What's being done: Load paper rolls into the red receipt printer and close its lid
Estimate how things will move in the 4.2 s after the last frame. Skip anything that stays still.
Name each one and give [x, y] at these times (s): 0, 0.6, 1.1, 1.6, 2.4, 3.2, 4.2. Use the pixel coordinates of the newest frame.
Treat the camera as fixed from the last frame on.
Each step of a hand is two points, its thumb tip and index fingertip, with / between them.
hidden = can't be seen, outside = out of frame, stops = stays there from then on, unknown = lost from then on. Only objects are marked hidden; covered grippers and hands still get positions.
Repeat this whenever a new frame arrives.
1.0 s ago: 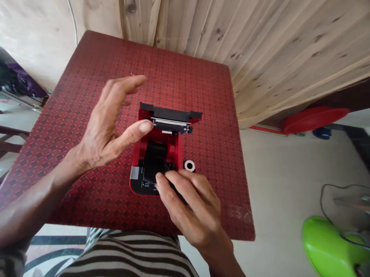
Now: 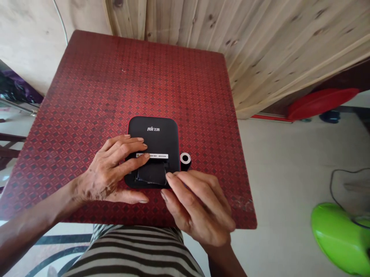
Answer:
black and red printer lid: [154, 138] [157, 111] stops
black paper roll with white ends: [151, 148] [151, 148] [151, 148] [151, 148] [151, 148] [148, 146] [186, 127]
left hand: [148, 200]/[149, 158] [131, 185]/[130, 169] [132, 186]/[130, 172] [133, 192]/[127, 174] [132, 182]/[130, 170] [131, 186]/[116, 156] [136, 185]/[119, 147]
right hand: [169, 186]/[167, 177] [191, 184]/[184, 179] [207, 181]/[199, 181] [211, 169]/[202, 172] [217, 166]/[208, 167] [154, 139]/[149, 146] [183, 131]/[184, 125]

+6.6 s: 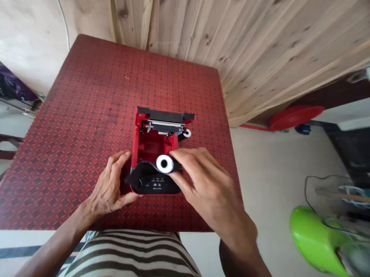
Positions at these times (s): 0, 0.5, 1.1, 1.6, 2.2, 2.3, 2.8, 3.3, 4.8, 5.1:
black and red printer lid: [165, 120] [165, 120] [165, 120] [165, 120] [164, 140] [161, 143] [160, 145] [164, 119] stops
black paper roll with white ends: [170, 164] [152, 153] [152, 154] [155, 150] hidden hidden hidden hidden [149, 151] [148, 150]
right hand: [173, 169]/[168, 157] [157, 154]/[154, 155] [156, 149]/[151, 151] [158, 172]/[148, 170] [165, 188]/[157, 184] [166, 188]/[157, 186] [162, 186]/[156, 183] [193, 184]/[185, 172] [156, 149]/[150, 151] [152, 147]/[148, 147]

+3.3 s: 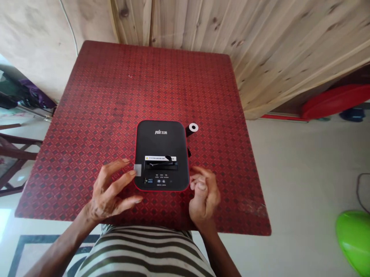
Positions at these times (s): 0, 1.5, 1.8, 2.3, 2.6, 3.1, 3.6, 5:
black paper roll with white ends: [191, 129] [191, 129] [191, 129] [191, 129] [191, 129] [191, 129] [192, 129] [155, 149]
black paper roll with white ends: hidden [151, 147] [150, 146] [218, 158] [201, 173] [201, 177] stops
left hand: [139, 194]/[135, 172] [142, 185]/[137, 169] stops
right hand: [201, 181]/[192, 168] [160, 146]/[155, 148] [156, 144]/[153, 144] [206, 166]/[212, 155] [194, 177]/[196, 170] [194, 189]/[197, 163] [184, 134]/[188, 125] [162, 153]/[154, 147]

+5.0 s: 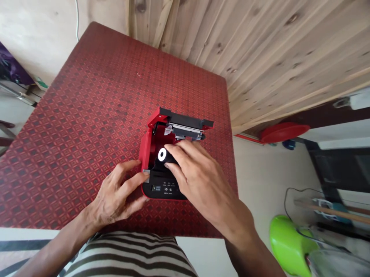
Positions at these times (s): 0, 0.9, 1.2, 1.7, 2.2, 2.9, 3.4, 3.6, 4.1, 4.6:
black and red printer lid: [182, 124] [182, 124] [182, 124] [182, 124] [182, 124] [179, 149] [188, 122] stops
left hand: [145, 193]/[146, 174] [146, 192]/[147, 175] [145, 192]/[147, 175] [145, 193]/[147, 175] [182, 130]/[178, 77] [166, 214]/[179, 167] [152, 197]/[155, 174] [146, 192]/[148, 180] [149, 193]/[144, 175] [146, 192]/[143, 175]
right hand: [173, 161]/[165, 153] [167, 155]/[161, 154] [165, 153]/[158, 151] [168, 177]/[163, 170] [177, 178]/[166, 173] [176, 192]/[166, 181] [222, 154]/[210, 153] [204, 151]/[195, 151] [198, 150]/[191, 153] [209, 154]/[203, 154]

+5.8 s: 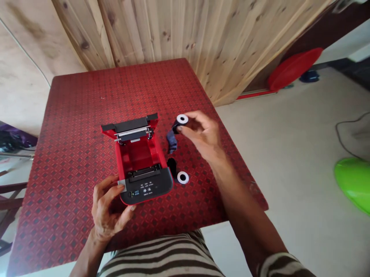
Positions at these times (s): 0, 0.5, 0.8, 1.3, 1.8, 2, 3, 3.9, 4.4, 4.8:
black and red printer lid: [131, 129] [131, 129] [131, 129] [131, 129] [131, 129] [131, 129] [131, 129] [138, 152] [138, 152] [131, 130]
black paper roll with white ends: [180, 123] [170, 133] stops
black paper roll with white ends: [182, 178] [182, 178] [183, 177] [182, 237] [134, 157] [134, 156] [131, 156] hidden hidden hidden
left hand: [132, 198]/[122, 186] [133, 198]/[121, 186] [133, 198]/[122, 186] [133, 199]/[123, 187] [134, 201]/[124, 187] [134, 201]/[124, 186] [114, 175]/[94, 148] [136, 202]/[138, 169] [144, 217]/[140, 170] [130, 206]/[125, 188]
right hand: [177, 128]/[181, 120] [180, 143]/[180, 133] [181, 185]/[179, 169] [196, 246]/[170, 217] [141, 156]/[136, 155] [141, 154]/[138, 157] [148, 178]/[143, 184] [145, 199]/[138, 191] [143, 200]/[138, 185] [180, 179]/[174, 168]

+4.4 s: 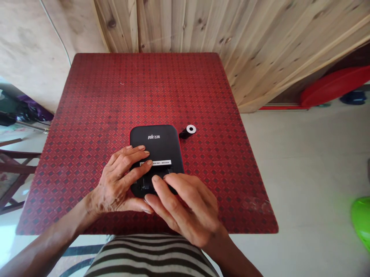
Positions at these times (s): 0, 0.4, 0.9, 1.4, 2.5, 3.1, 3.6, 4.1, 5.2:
black and red printer lid: [156, 146] [153, 121] stops
black paper roll with white ends: [188, 132] [188, 132] [188, 132] [188, 132] [188, 132] [188, 132] [188, 132] hidden [149, 155]
black paper roll with white ends: hidden hidden hidden hidden [153, 153] [194, 175] [193, 176] [193, 176] hidden
left hand: [152, 213]/[154, 165] [137, 198]/[136, 180] [139, 192]/[133, 179] [142, 194]/[133, 177] [139, 193]/[133, 179] [139, 190]/[132, 177] [139, 190]/[131, 177] [139, 191]/[132, 178] [138, 197]/[133, 179]
right hand: [153, 196]/[152, 181] [193, 182]/[189, 170] [189, 176]/[178, 170] [194, 174]/[183, 168] [157, 155]/[154, 153] [191, 180]/[189, 172] [191, 139]/[191, 125] unknown

